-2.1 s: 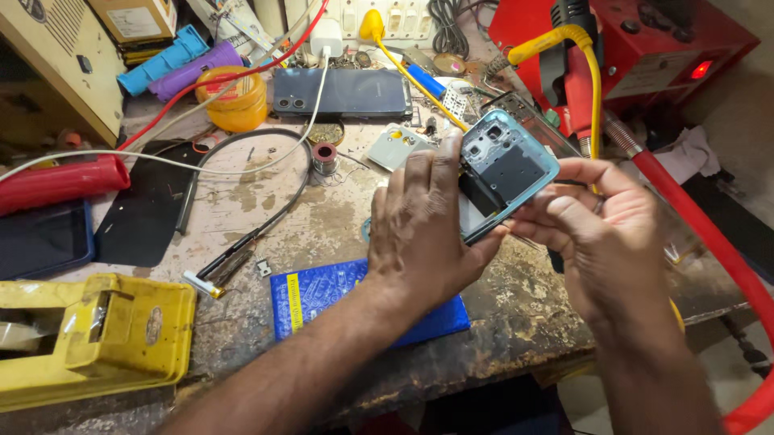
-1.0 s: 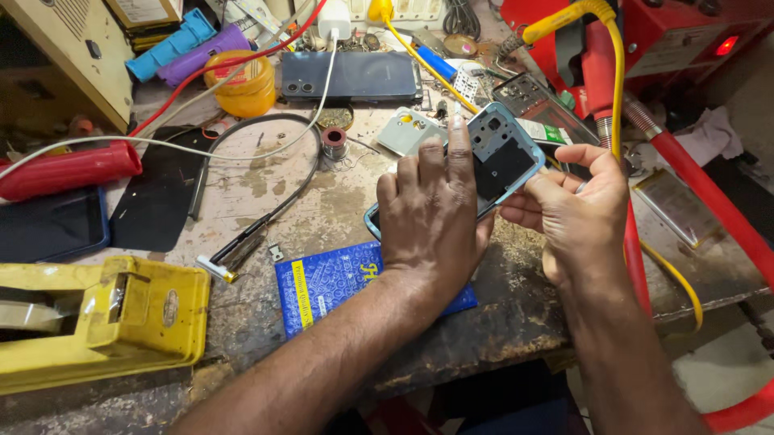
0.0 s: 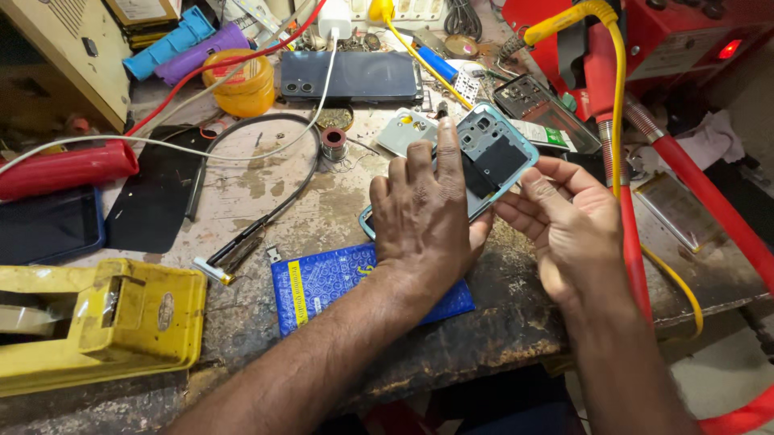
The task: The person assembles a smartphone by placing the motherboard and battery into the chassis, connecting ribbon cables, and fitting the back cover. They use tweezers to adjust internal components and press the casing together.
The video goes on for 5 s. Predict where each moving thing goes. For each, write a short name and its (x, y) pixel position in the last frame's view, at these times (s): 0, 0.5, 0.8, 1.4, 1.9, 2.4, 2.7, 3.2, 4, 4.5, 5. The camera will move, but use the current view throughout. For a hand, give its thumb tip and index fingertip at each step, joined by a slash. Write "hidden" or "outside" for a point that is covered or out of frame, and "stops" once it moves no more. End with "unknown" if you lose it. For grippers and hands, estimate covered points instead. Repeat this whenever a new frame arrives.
light blue smartphone chassis: (453, 176) (445, 174) (462, 162) (491, 175) (459, 190) (474, 181) (485, 165) (484, 152) (439, 174) (508, 179) (501, 199)
left hand: (487, 219)/(441, 118) (483, 209)/(423, 112) (493, 190)/(422, 106) (507, 231)/(477, 119) (476, 243)/(464, 128) (469, 156)/(399, 75) (411, 128)/(426, 145) (415, 121)/(428, 119) (401, 93)/(422, 110) (500, 157)/(508, 141) (524, 210)/(515, 189)
right hand: (533, 174)/(533, 166) (548, 188)/(531, 173) (528, 212)/(529, 201) (550, 162)/(545, 118) (542, 178)/(524, 143) (552, 179)/(539, 143) (564, 176)/(550, 143) (542, 191)/(534, 168) (484, 210)/(468, 205) (559, 178)/(563, 146) (565, 207)/(564, 182)

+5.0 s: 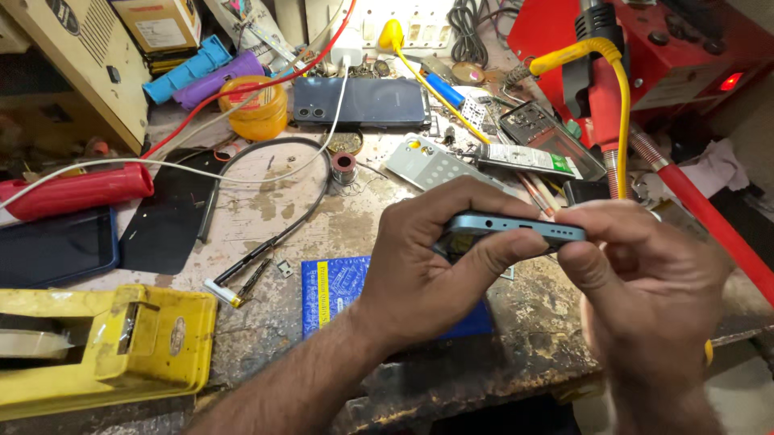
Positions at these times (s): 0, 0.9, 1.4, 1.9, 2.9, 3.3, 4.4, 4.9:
light blue smartphone chassis: (510, 234) (502, 210) (482, 202) (474, 189) (471, 184) (463, 141) (457, 218) (447, 220)
left hand: (534, 247)/(525, 225) (496, 161)/(514, 153) (455, 171)/(468, 122) (448, 165)/(466, 144) (444, 179)/(457, 171) (448, 161)/(395, 118) (473, 231)/(463, 202) (471, 231)/(454, 211)
right hand: (575, 244)/(572, 218) (571, 182)/(555, 166) (556, 173)/(525, 144) (513, 181)/(498, 157) (519, 172)/(489, 177) (525, 195)/(513, 167) (521, 232)/(527, 206) (496, 243)/(509, 211)

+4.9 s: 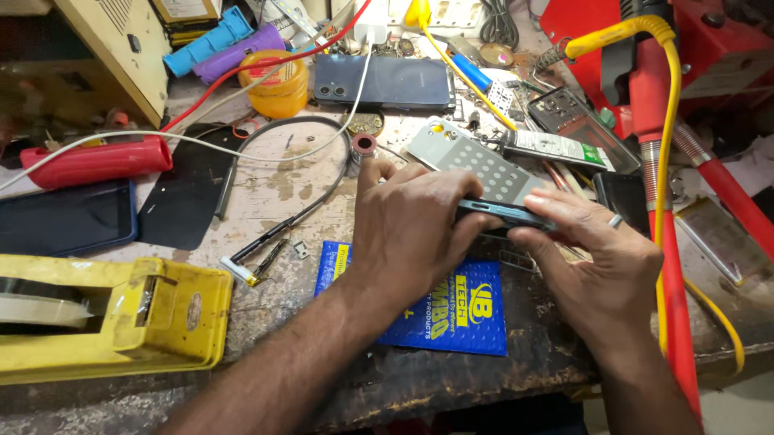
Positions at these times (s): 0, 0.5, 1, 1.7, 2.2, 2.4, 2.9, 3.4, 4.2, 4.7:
light blue smartphone chassis: (472, 208) (473, 209) (480, 202) (478, 203) (494, 221) (493, 229) (494, 243) (494, 245) (490, 247) (484, 195)
black tweezers: hidden hidden hidden (575, 236) (716, 235) (696, 202) (631, 247) (603, 257) (588, 253) (679, 236)
left hand: (497, 221)/(480, 199) (493, 228)/(472, 200) (471, 211)/(463, 201) (471, 190)/(473, 183) (474, 191)/(484, 201) (473, 190)/(487, 210) (479, 199)/(497, 194) (477, 202)/(498, 198) (478, 207)/(496, 202) (471, 198)/(470, 183)
right hand: (521, 234)/(538, 201) (526, 222)/(537, 197) (542, 193)/(554, 164) (562, 248)/(566, 225) (682, 238)/(706, 219) (692, 208)/(721, 171) (548, 216)/(599, 203) (529, 238)/(559, 227) (524, 240)/(540, 226) (643, 220)/(660, 208)

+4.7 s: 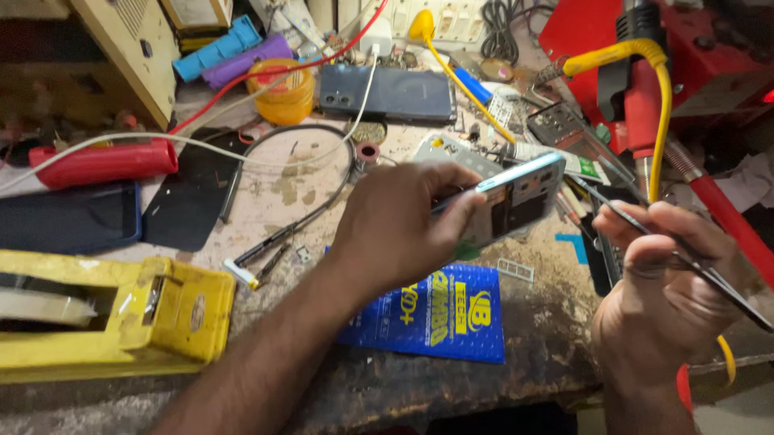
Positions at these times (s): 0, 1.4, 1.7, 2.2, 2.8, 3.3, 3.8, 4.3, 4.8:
light blue smartphone chassis: (484, 205) (488, 235) (484, 233) (484, 233) (483, 234) (482, 235) (485, 237) stops
black tweezers: (671, 248) (662, 213) (643, 214) (642, 224) (598, 156) (580, 149) (553, 150) (556, 152) (571, 150)
left hand: (471, 208)/(470, 193) (498, 250)/(476, 231) (501, 250)/(479, 228) (507, 251)/(477, 231) (506, 254)/(479, 229) (504, 257)/(478, 227) (505, 261)/(482, 226) (507, 261)/(480, 231) (506, 266)/(479, 235)
right hand: (637, 233)/(653, 222) (623, 223)/(633, 185) (577, 219)/(602, 202) (569, 227)/(599, 216) (559, 180)/(564, 161) (551, 184)/(553, 162) (535, 183)/(531, 164) (536, 186)/(533, 166) (545, 189)/(541, 164)

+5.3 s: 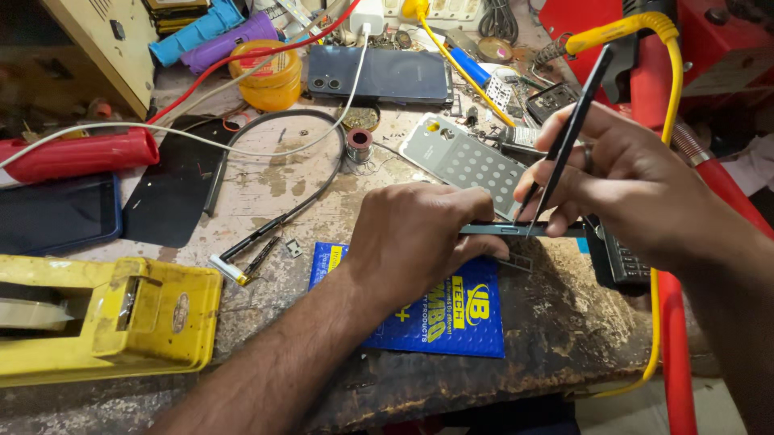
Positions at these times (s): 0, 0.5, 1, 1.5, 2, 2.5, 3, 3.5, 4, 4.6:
light blue smartphone chassis: (485, 230) (487, 230) (493, 221) (487, 213) (484, 211) (486, 211) (483, 206) (492, 227) (481, 244) (478, 249)
black tweezers: (570, 135) (587, 133) (588, 126) (578, 122) (568, 121) (602, 130) (654, 142) (665, 282) (603, 284) (581, 283)
blue bubble-wrap packet: (406, 301) (406, 301) (406, 301) (406, 301) (406, 301) (406, 301) (406, 301) (415, 327) stops
left hand: (507, 256)/(481, 224) (510, 255)/(480, 222) (512, 251)/(496, 211) (502, 238)/(481, 207) (506, 234)/(479, 202) (507, 230)/(475, 209) (507, 225)/(473, 203) (488, 210)/(471, 191) (477, 196)/(478, 219) (474, 197)/(474, 222)
right hand: (551, 173)/(534, 144) (552, 180)/(550, 151) (578, 176)/(555, 134) (556, 166)/(551, 128) (543, 153)/(541, 129) (554, 166)/(566, 139) (632, 153)/(650, 139) (592, 236)/(637, 227) (527, 246)/(549, 235) (514, 252)/(519, 225)

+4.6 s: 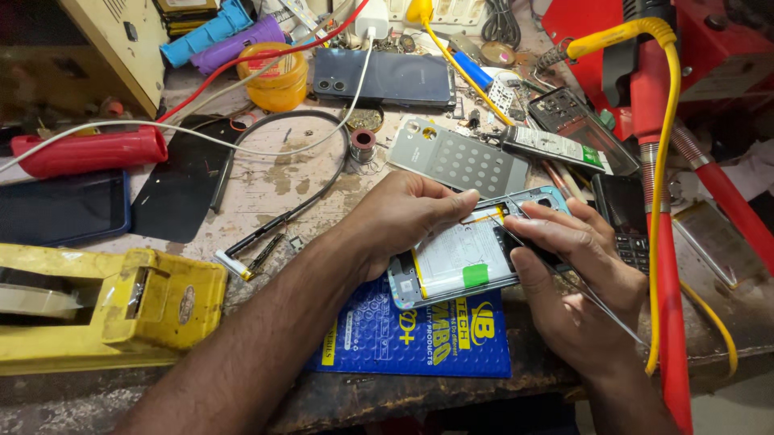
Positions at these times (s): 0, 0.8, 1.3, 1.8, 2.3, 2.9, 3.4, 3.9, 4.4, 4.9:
light blue smartphone chassis: (479, 248) (479, 251) (482, 253) (483, 255) (493, 258) (503, 262) (508, 236) (489, 241) (489, 245) (486, 248)
black tweezers: (580, 282) (569, 268) (571, 264) (559, 269) (567, 310) (555, 308) (633, 242) (593, 280) (685, 262) (574, 226)
left hand: (476, 197)/(475, 222) (478, 200)/(476, 223) (475, 206)/(478, 225) (477, 208)/(482, 226) (498, 239)/(493, 226) (506, 246)/(504, 231) (500, 243)/(500, 224) (490, 259)/(492, 236) (496, 259)/(490, 235) (490, 266)/(484, 243)
right hand: (515, 250)/(520, 224) (507, 243)/(514, 232) (512, 244)/(512, 229) (504, 247)/(508, 233) (528, 276)/(532, 275) (527, 294)/(525, 287) (560, 250)/(589, 210) (528, 253)/(532, 229) (651, 241)/(646, 200) (551, 229)/(573, 204)

